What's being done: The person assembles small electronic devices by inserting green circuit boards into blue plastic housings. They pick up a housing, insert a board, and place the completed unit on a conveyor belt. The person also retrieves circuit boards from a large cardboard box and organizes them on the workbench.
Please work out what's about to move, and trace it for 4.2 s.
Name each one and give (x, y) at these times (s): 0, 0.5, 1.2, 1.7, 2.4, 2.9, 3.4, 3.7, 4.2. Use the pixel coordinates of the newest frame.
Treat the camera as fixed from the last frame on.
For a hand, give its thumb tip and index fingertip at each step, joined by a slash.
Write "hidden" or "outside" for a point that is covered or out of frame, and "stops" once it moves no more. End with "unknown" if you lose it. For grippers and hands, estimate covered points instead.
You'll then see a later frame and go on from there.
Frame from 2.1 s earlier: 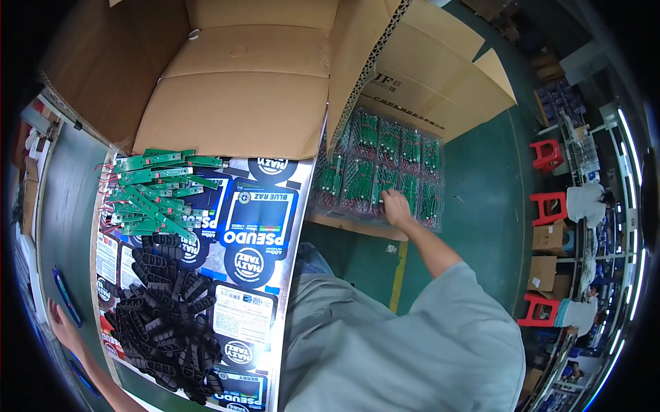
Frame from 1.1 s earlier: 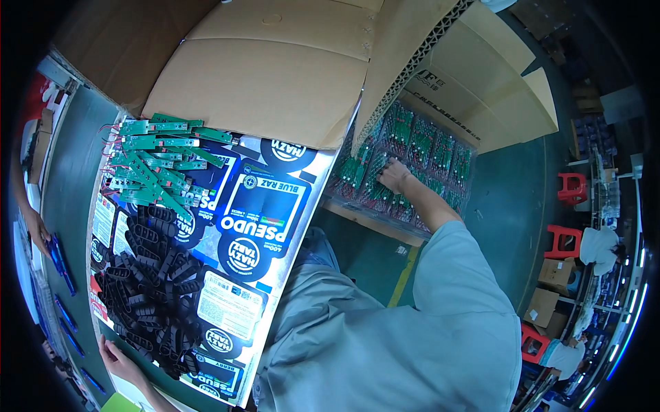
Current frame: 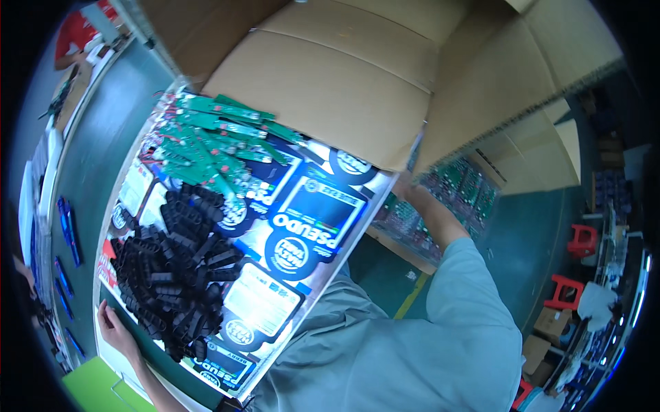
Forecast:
bunch of green circuit boards with red wires: hidden hidden hidden (429, 234) (207, 115) stops
left hand: (106, 309)/(103, 301) (114, 308)/(112, 304) (115, 298)/(113, 294) (113, 303)/(113, 297) (114, 302)/(114, 296) (114, 300)/(115, 295) (103, 300)/(102, 291) (100, 298)/(97, 290) (98, 300)/(94, 293)
right hand: (393, 187)/(387, 179) (393, 191)/(382, 184) (409, 188)/(395, 180) (434, 242)/(435, 225) (215, 128)/(241, 99) (195, 163)/(204, 135) (460, 222)/(464, 209) (438, 225)/(433, 214) (434, 221)/(431, 217)

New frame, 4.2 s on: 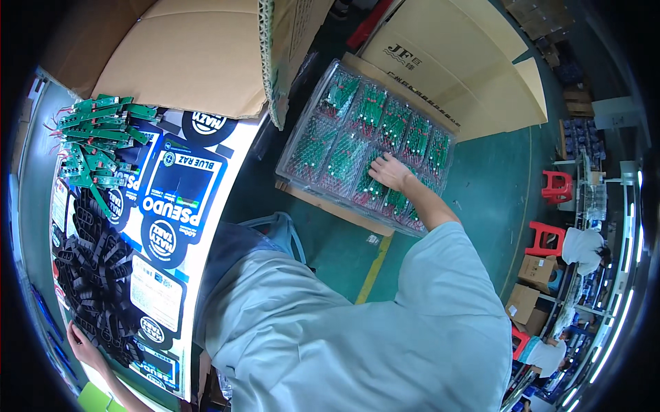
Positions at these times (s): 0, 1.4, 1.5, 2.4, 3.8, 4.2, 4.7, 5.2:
bunch of green circuit boards with red wires: (373, 179) (400, 195) (400, 196) (401, 193) (326, 250) (90, 119) (100, 118) (100, 118)
left hand: (73, 327)/(69, 321) (70, 326)/(67, 321) (70, 326)/(67, 321) (70, 326)/(67, 321) (76, 320)/(75, 315) (82, 320)/(81, 317) (84, 320)/(83, 317) unknown
right hand: (379, 176)/(376, 173) (403, 193)/(394, 184) (403, 193)/(393, 184) (409, 201)/(403, 195) (324, 256)/(327, 238) (84, 149)/(93, 127) (84, 158)/(81, 116) (80, 254)/(82, 239)

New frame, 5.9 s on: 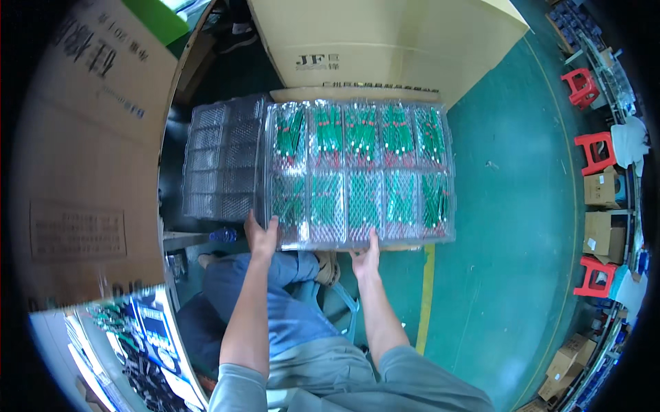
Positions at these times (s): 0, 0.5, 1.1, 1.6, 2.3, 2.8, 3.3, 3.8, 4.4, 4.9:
stack of clear plastic trays of circuit boards: (359, 173) (361, 176) (393, 215) (400, 211) (436, 246) (352, 185) (333, 177) (328, 179) (328, 172) (326, 173)
left hand: (275, 218)/(250, 209) (281, 216)/(279, 210) (284, 202)/(270, 198) (349, 203)/(337, 194) (357, 263)/(376, 271) (338, 267)/(353, 264) (342, 257)/(354, 254) (317, 285)/(323, 280) (245, 186)/(258, 204) (248, 202)/(268, 212)
right hand: (373, 230)/(372, 232) (377, 237)/(374, 233) (446, 258)/(443, 256) (456, 256)/(454, 257) (501, 248)/(500, 243) (392, 131)/(388, 118) (344, 118)/(341, 108) (343, 125)/(339, 118) (348, 128)/(344, 120) (338, 121)/(331, 114)

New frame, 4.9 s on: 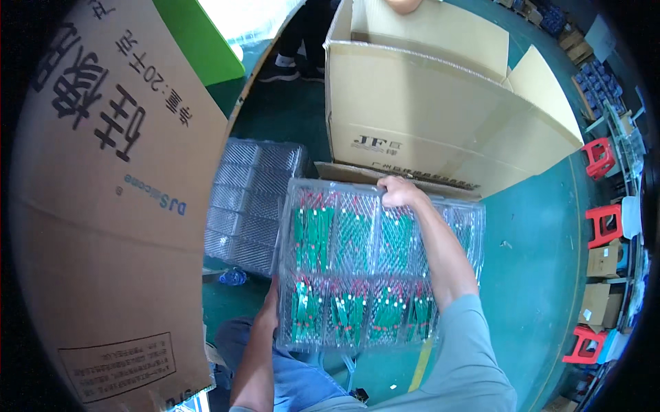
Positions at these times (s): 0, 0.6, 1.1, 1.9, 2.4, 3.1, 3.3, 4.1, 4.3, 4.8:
stack of clear plastic trays of circuit boards: (376, 268) (389, 259) (390, 267) outside stops
blue plastic housing: hidden hidden hidden (82, 326) (82, 326) (82, 326) (88, 333) outside outside outside
left hand: (275, 274)/(292, 282) (293, 301)/(294, 300) (287, 300)/(281, 293) (350, 348)/(344, 333) unknown
right hand: (388, 203)/(380, 191) (399, 195)/(398, 179) (379, 349)/(380, 337) (372, 328)/(368, 327) (314, 396)/(308, 384) (131, 411)/(109, 397) outside/(104, 399) (131, 407)/(123, 389) (128, 401)/(122, 386) unknown

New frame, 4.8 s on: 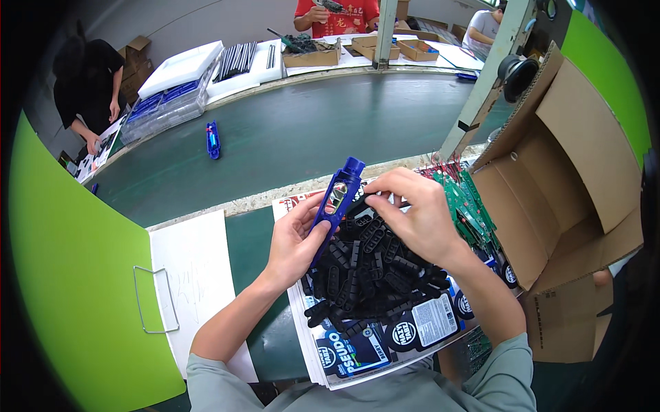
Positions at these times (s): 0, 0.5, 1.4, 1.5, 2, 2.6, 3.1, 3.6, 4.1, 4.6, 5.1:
blue plastic housing: (333, 209) (335, 213) (340, 218) (343, 218) (345, 226) (340, 226) (339, 227) (337, 229) (340, 237) (351, 236) (289, 168)
black plastic insert: (359, 203) (341, 207) (337, 214) (339, 214) (349, 210) (346, 205) (345, 203) (344, 203) hidden hidden hidden
single green circuit board with red wires: hidden hidden hidden (455, 192) (426, 230) (331, 247) (330, 247) (327, 249) (335, 248) (352, 232) (289, 159)
left hand: (330, 223)/(329, 195) (333, 223)/(335, 213) (332, 228)/(335, 210) (333, 229)/(335, 211) (336, 222)/(345, 206) (328, 217)/(344, 201) (327, 218)/(342, 201) (324, 218)/(340, 200) (329, 224)/(345, 204) (342, 237)/(347, 208) (282, 171)/(282, 155)
right hand: (373, 201)/(374, 192) (352, 205)/(361, 183) (440, 198)/(447, 185) (448, 195)/(453, 184) (452, 192)/(454, 170) (364, 217)/(365, 194) (362, 213)/(361, 194) (361, 213)/(359, 192) (362, 214)/(366, 193) (357, 212)/(376, 173) (396, 256)/(401, 234)

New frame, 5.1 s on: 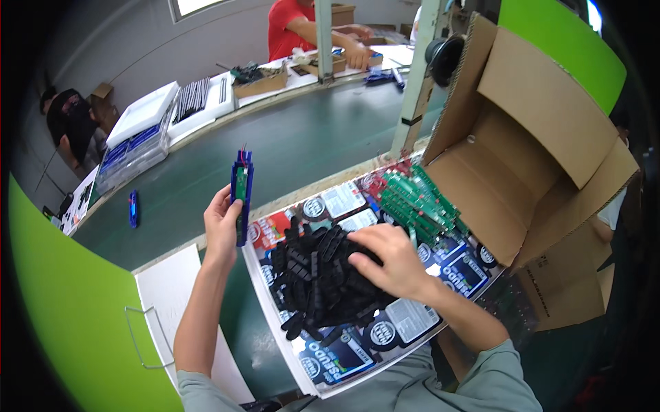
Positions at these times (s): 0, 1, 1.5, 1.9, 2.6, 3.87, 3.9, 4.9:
blue plastic housing: (241, 197) (230, 175) (225, 190) stops
single green circuit board with red wires: (240, 188) (231, 173) (224, 190) stops
pile of black plastic inserts: (325, 278) (325, 274) (331, 278) (340, 278) (341, 274) (342, 269) (340, 269) (343, 280)
left hand: (239, 200)/(237, 185) (230, 195)/(230, 187) (307, 308)/(291, 247) (322, 342)/(316, 269) (331, 314)/(317, 258) (332, 307)/(317, 261) (331, 308)/(317, 261) (300, 260)/(280, 233)
right hand: (355, 260)/(356, 238) (350, 258)/(355, 245) (368, 269)/(375, 245) (360, 325)/(358, 263) (371, 320)/(369, 271) (394, 307)/(391, 280) (394, 308)/(391, 280) (403, 282)/(399, 263)

